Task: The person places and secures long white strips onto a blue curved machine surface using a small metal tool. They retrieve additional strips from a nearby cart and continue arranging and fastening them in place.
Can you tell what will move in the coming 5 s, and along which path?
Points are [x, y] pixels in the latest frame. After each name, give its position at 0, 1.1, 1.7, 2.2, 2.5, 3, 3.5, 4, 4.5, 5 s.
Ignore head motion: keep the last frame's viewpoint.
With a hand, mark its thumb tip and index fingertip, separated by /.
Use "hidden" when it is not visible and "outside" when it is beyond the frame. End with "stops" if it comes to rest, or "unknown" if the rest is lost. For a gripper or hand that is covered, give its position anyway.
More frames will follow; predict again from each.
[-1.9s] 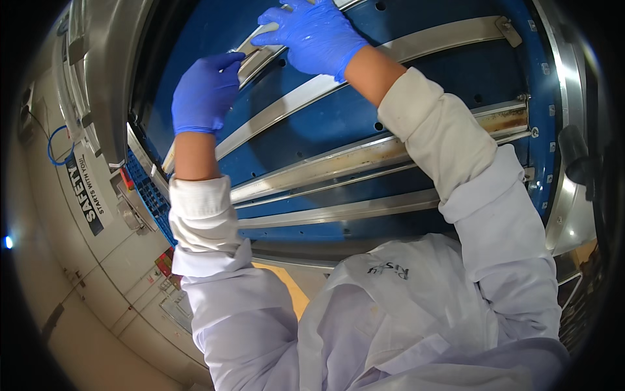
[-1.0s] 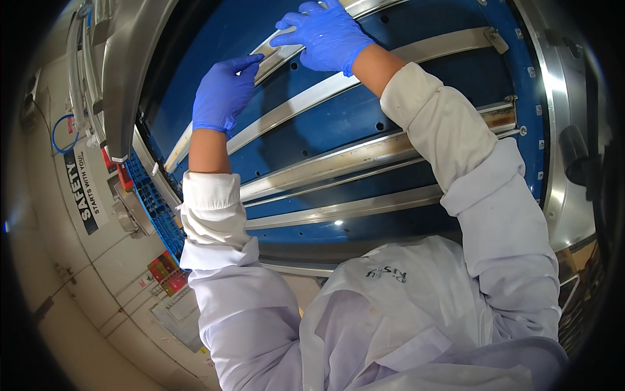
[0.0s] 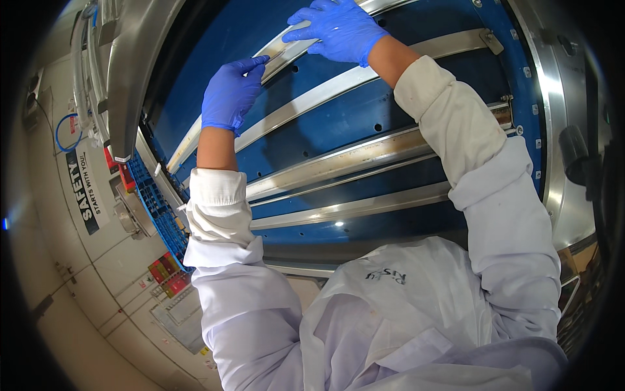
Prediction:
small metal scissors: [270, 59] [264, 60] [274, 55] [281, 50] [278, 50] [283, 46] [261, 60] [236, 81] [286, 45] [284, 43]
left hand: [261, 64]/[263, 59] [260, 65]/[259, 61] [266, 59]/[268, 54] [274, 55]/[270, 49] [269, 54]/[271, 50] [277, 51]/[275, 46] [256, 65]/[257, 59] [231, 85]/[232, 79] [280, 49]/[280, 46] [279, 46]/[279, 43]
right hand: [309, 43]/[291, 36] [317, 42]/[300, 29] [315, 41]/[298, 29] [317, 42]/[300, 32] [317, 40]/[298, 31] [314, 36]/[299, 32] [314, 38]/[298, 31] [327, 39]/[308, 19] [344, 29]/[325, 2] [338, 25]/[317, 16]

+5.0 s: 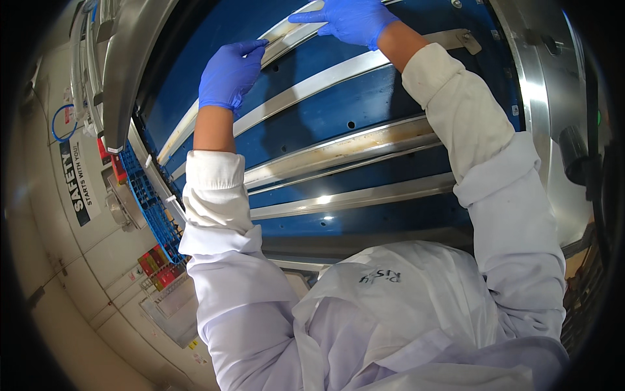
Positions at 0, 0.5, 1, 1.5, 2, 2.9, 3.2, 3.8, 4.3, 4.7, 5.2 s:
small metal scissors: [268, 44] [267, 44] [273, 38] [281, 36] [288, 31] [299, 28] [290, 26] [303, 23] [313, 16] [320, 11] [310, 18]
left hand: [262, 47]/[263, 44] [262, 48]/[261, 42] [267, 41]/[266, 37] [274, 39]/[271, 36] [283, 33]/[282, 30] [292, 32]/[290, 28] [286, 30]/[284, 25] [295, 25]/[296, 22] [306, 20]/[304, 16] [312, 17]/[306, 13] [305, 19]/[300, 16]
right hand: [319, 27]/[300, 18] [321, 25]/[301, 17] [323, 25]/[300, 17] [321, 24]/[300, 17] [319, 25]/[297, 16] [318, 24]/[300, 6] [333, 20]/outside [333, 22]/outside stops

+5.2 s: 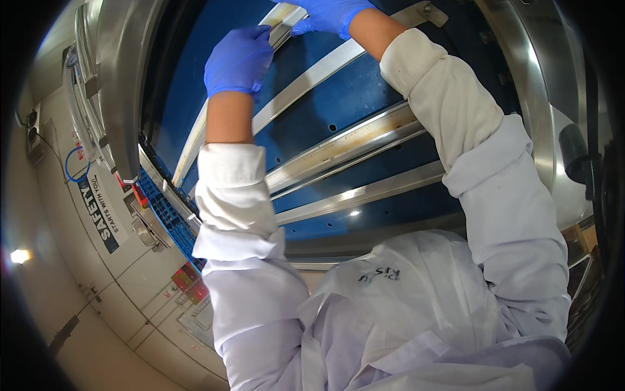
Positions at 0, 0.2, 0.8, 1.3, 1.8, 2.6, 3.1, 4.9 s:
small metal scissors: [271, 29] [267, 32] [264, 34] [239, 67] [283, 187] [300, 115] [282, 29] [298, 10]
left hand: [265, 32]/[263, 29] [261, 35]/[262, 31] [260, 37]/[257, 35] [238, 75]/[237, 72] [286, 205]/[281, 185] [299, 134]/[291, 114] [280, 42]/[280, 34] [298, 17]/[293, 15]
right hand: [295, 26]/outside [295, 27]/outside [297, 27]/[274, 8] [296, 31]/[274, 10] [392, 104]/[378, 74] [424, 62]/[406, 36] [331, 35]/outside [335, 17]/outside

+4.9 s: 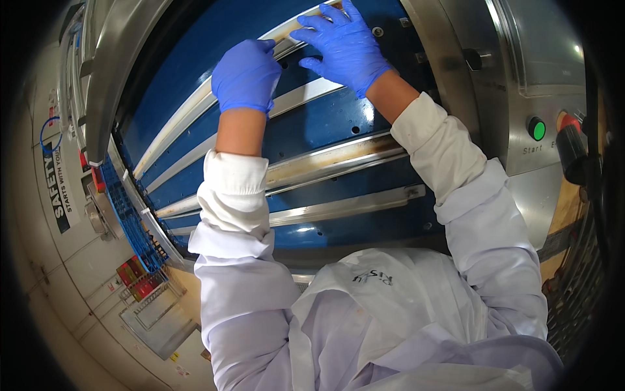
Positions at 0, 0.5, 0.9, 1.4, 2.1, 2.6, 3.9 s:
small metal scissors: [275, 44] [264, 47] [272, 48] [268, 42] [266, 44] [272, 40] [286, 32]
left hand: [273, 51]/[270, 47] [256, 56]/[257, 48] [264, 52]/[266, 45] [258, 46]/[261, 39] [258, 48]/[259, 40] [263, 45]/[261, 38] [277, 38]/[276, 30]
right hand: [305, 56]/[298, 33] [307, 55]/[296, 29] [309, 51]/[299, 25] [304, 52]/[294, 28] [314, 43]/[305, 24] [313, 45]/[309, 26] [319, 32]/[319, 20]

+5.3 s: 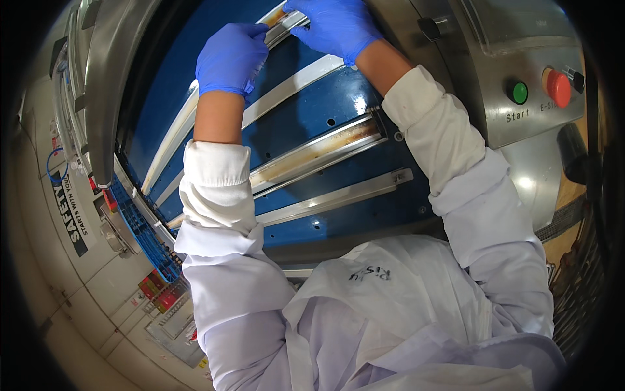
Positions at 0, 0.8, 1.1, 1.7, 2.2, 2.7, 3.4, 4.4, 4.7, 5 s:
small metal scissors: [270, 27] [279, 20] [283, 17] [287, 16] [292, 11] [281, 16] [187, 125] [287, 271] [300, 292] [308, 297]
left hand: [262, 34]/[264, 28] [274, 29]/[272, 23] [273, 24]/[272, 18] [277, 27]/[280, 17] [280, 22]/[285, 13] [272, 26]/[270, 21] [192, 127]/[190, 124] [298, 249]/[295, 236] [309, 272]/[306, 261] [318, 278]/[315, 268]
right hand: [301, 19]/[291, 12] [306, 13]/[293, 10] [304, 6]/[292, 8] [306, 6]/[292, 6] [309, 4]/[292, 4] [309, 5]/[293, 3] [326, 41]/[294, 24] [520, 30]/[535, 12] [522, 23]/[539, 23] [529, 23]/[544, 24]

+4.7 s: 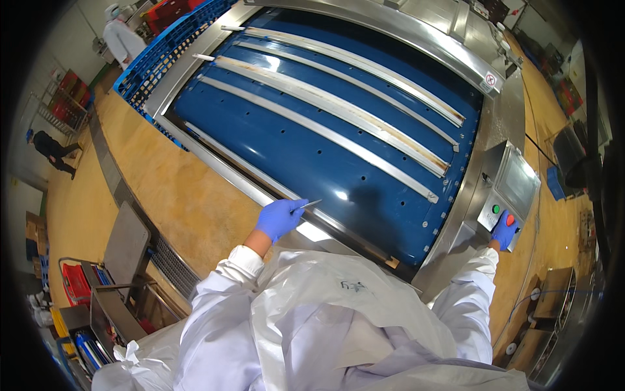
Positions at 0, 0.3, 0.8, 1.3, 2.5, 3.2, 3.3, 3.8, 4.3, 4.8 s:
small metal scissors: [306, 205] [296, 219] [320, 221] [348, 228] [482, 243] [492, 254] [492, 254] hidden hidden hidden
left hand: [302, 210]/[305, 203] [293, 224]/[297, 217] [316, 225]/[320, 216] [334, 232]/[338, 223] [457, 244]/[471, 234] [501, 300]/[510, 295] [504, 299]/[511, 294] [526, 266]/[529, 259] [521, 238]/[520, 231] [507, 215]/[500, 209]
right hand: [504, 209]/[511, 219] [508, 209]/[513, 219] [504, 213]/[512, 217] [487, 244]/[498, 240] [478, 345]/[481, 341] [482, 337]/[481, 335] [490, 331]/[488, 329] [505, 321]/[503, 321] [519, 296]/[516, 299] [543, 238]/[541, 238]

